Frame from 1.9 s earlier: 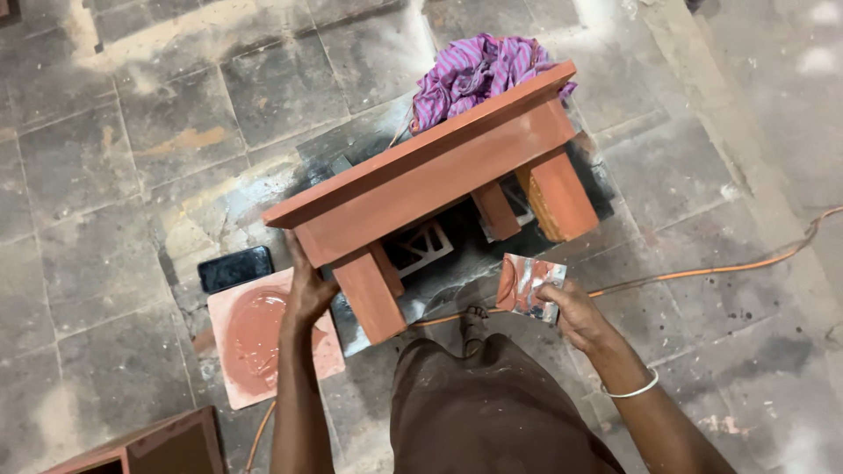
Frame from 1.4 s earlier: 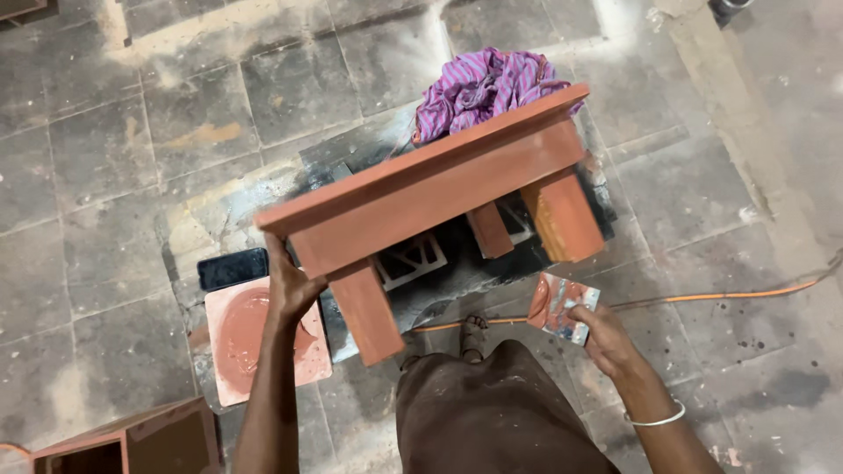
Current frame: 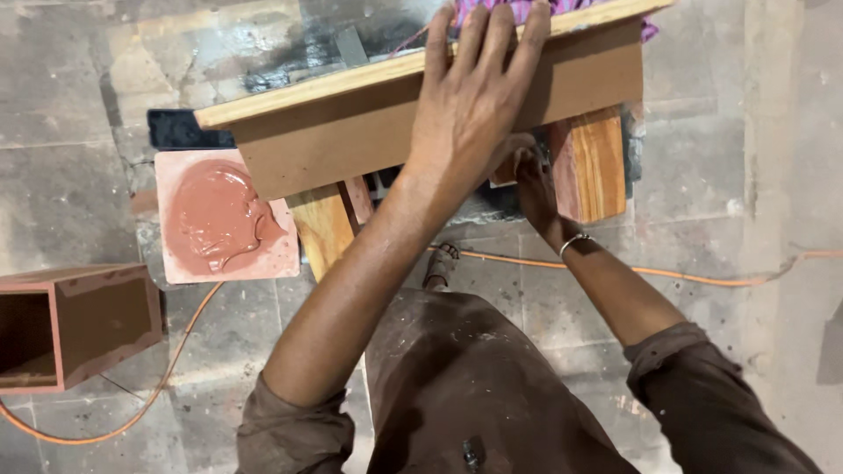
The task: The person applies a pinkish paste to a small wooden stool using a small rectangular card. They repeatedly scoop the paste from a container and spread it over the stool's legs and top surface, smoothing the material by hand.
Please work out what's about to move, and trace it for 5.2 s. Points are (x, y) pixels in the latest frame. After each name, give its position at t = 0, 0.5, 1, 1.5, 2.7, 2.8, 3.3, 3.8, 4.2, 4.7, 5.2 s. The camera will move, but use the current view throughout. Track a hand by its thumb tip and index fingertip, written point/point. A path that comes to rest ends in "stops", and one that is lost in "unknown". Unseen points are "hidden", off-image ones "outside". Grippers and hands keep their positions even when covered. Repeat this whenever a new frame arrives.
paste-smeared rectangular card: hidden hidden (519, 154) (537, 161) hidden hidden hidden (550, 155) (538, 171) hidden hidden
left hand: (521, 138)/(531, 9) (500, 127)/(513, 15) (503, 138)/(528, 21) (529, 156)/(576, 33) (551, 170)/(601, 58) (548, 169)/(597, 58) (544, 171)/(595, 61) (545, 172)/(592, 62) (539, 174)/(592, 63) (527, 169)/(568, 73) (503, 144)/(534, 68)
right hand: (516, 166)/(513, 148) (519, 153)/(511, 138) (523, 157)/(522, 142) (549, 164)/(553, 137) (514, 163)/(526, 151) (530, 150)/(544, 137) (532, 142)/(549, 131) (538, 170)/(556, 153) (539, 189)/(539, 158) (555, 139)/(551, 118) (558, 156)/(547, 136)

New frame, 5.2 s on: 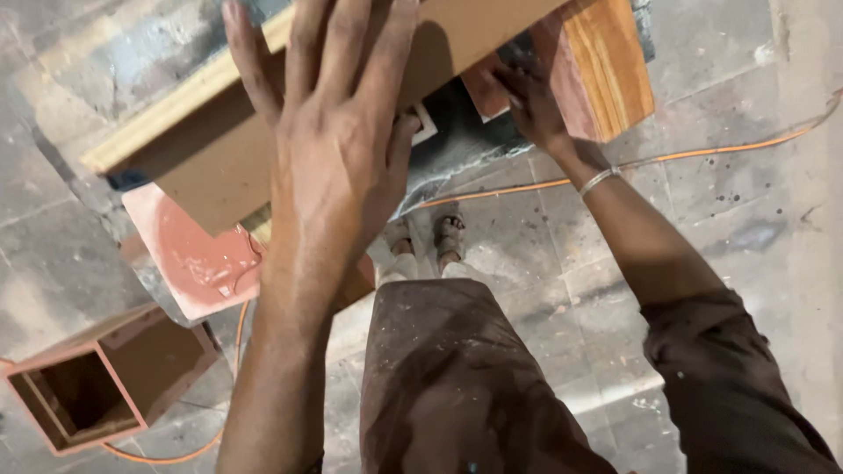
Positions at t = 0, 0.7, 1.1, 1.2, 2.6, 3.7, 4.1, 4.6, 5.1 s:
paste-smeared rectangular card: hidden hidden (490, 131) (488, 120) (489, 150) (462, 203) (462, 205) (453, 217) (462, 207)
left hand: (400, 121)/(401, 3) (396, 145)/(391, 65) (393, 156)/(370, 84) (386, 161)/(361, 87) (483, 190)/(479, 183) (439, 221)/(443, 212) (437, 220)/(443, 210) (426, 228)/(430, 225) (441, 227)/(442, 212)
right hand: (507, 92)/(489, 70) (473, 76)/(456, 60) (492, 149)/(473, 132) (497, 130)/(469, 105) (512, 163)/(498, 154) (515, 133)/(527, 81) (511, 139)/(527, 88) (505, 139)/(515, 93) (504, 224)/(478, 211)

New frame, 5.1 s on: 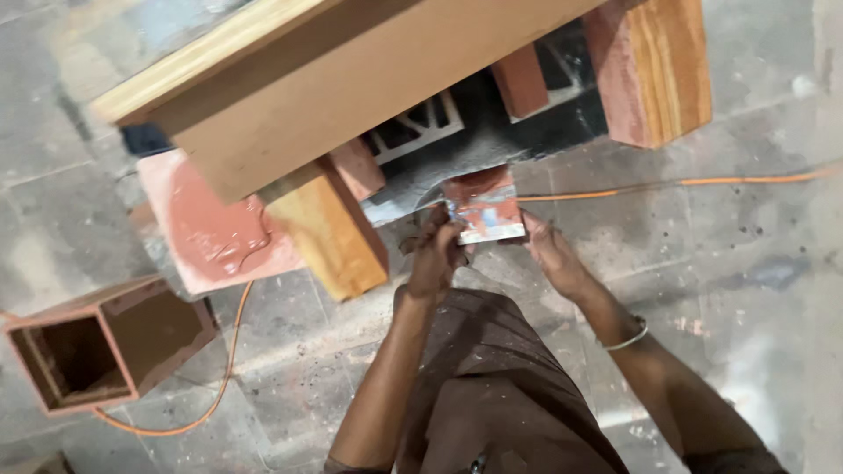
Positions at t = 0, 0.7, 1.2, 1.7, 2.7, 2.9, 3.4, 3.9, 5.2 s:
paste-smeared rectangular card: (483, 205) (234, 320) (190, 296) (205, 294) (176, 273) (158, 273) (204, 283) (194, 258) (262, 404)
left hand: (460, 223)/(463, 208) (312, 319)/(324, 286) (290, 312)/(314, 292) (285, 293)/(311, 280) (286, 284)/(313, 273) (290, 281)/(318, 271) (283, 282)/(312, 274) (284, 283)/(310, 269) (242, 405)/(248, 383)
right hand: (525, 226)/(499, 211) (292, 330)/(217, 311) (232, 311)/(166, 278) (245, 311)/(173, 282) (209, 292)/(157, 255) (181, 277)/(120, 250) (244, 300)/(164, 273) (227, 274)/(175, 240) (263, 456)/(218, 428)

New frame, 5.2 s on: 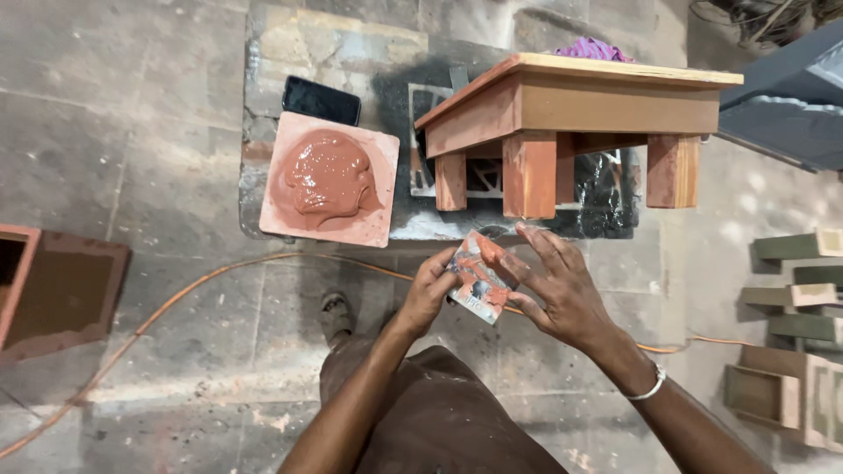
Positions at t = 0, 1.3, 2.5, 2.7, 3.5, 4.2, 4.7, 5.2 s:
paste-smeared rectangular card: (482, 276) (498, 274) (398, 231) (368, 216) (355, 196) (308, 217) (291, 198) (309, 225)
left hand: (459, 276)/(474, 259) (473, 270)/(488, 258) (384, 250)/(388, 234) (363, 247)/(370, 245) (296, 234)/(272, 205) (292, 235)/(267, 204) (274, 237)/(258, 206) (280, 245)/(264, 219)
right hand: (510, 297)/(503, 256) (569, 225)/(521, 208) (424, 276)/(413, 247) (378, 228)/(375, 211) (350, 201)/(360, 204) (313, 226)/(307, 215) (295, 213)/(289, 197) (318, 227)/(310, 217)

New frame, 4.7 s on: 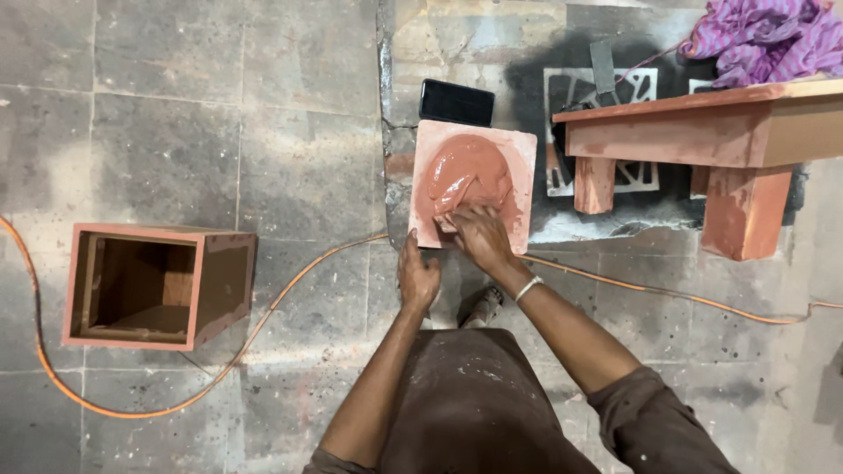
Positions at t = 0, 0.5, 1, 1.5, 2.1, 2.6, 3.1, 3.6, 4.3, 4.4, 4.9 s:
paste-smeared rectangular card: (452, 224) (470, 250) (496, 238) outside outside outside (792, 166) (819, 155) (817, 146) outside outside
left hand: (431, 260)/(411, 228) (435, 266)/(415, 238) (436, 228)/(430, 208) (741, 140)/(737, 94) outside (813, 53)/(826, 26) (808, 56)/(816, 31) (822, 59)/(830, 34) (828, 67)/(839, 44) (834, 72)/outside outside
right hand: (457, 240)/(450, 223) (480, 253)/(470, 241) (509, 247)/(503, 235) outside outside outside (796, 195)/(802, 150) (830, 185)/(829, 134) (818, 164)/(820, 142) outside outside

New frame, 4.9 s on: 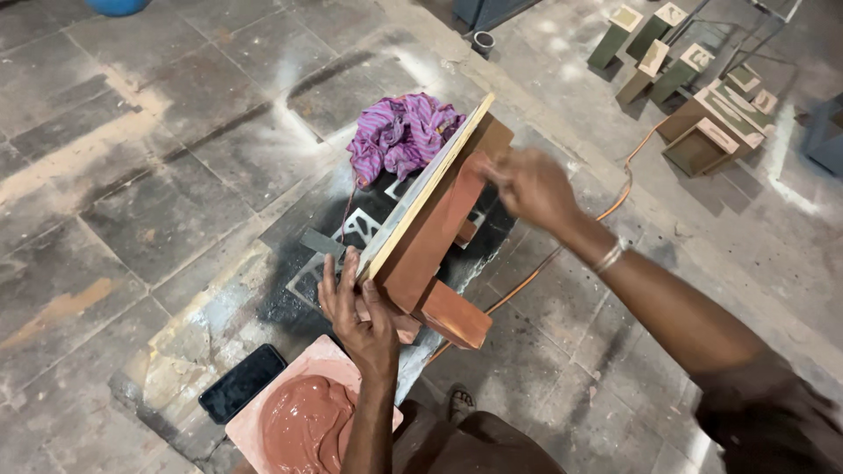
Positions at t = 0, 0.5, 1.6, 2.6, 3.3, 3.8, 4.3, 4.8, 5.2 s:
paste-smeared rectangular card: (486, 169) (466, 219) (494, 135) (559, 78) (550, 119) (568, 149) (548, 152) (550, 136) (547, 142)
left hand: (369, 281)/(358, 255) (380, 274)/(367, 245) (508, 220)/(500, 197) (537, 182)/(505, 174) (532, 189)/(516, 176) (525, 191)/(510, 183) (533, 201)/(509, 191) stops
right hand: (497, 178)/(487, 177) (487, 233)/(458, 225) (506, 144)/(483, 138) (566, 88)/(545, 69) (577, 124)/(548, 110) (582, 155)/(557, 146) (566, 151)/(540, 141) (571, 152)/(552, 136) (555, 149)/(541, 132)

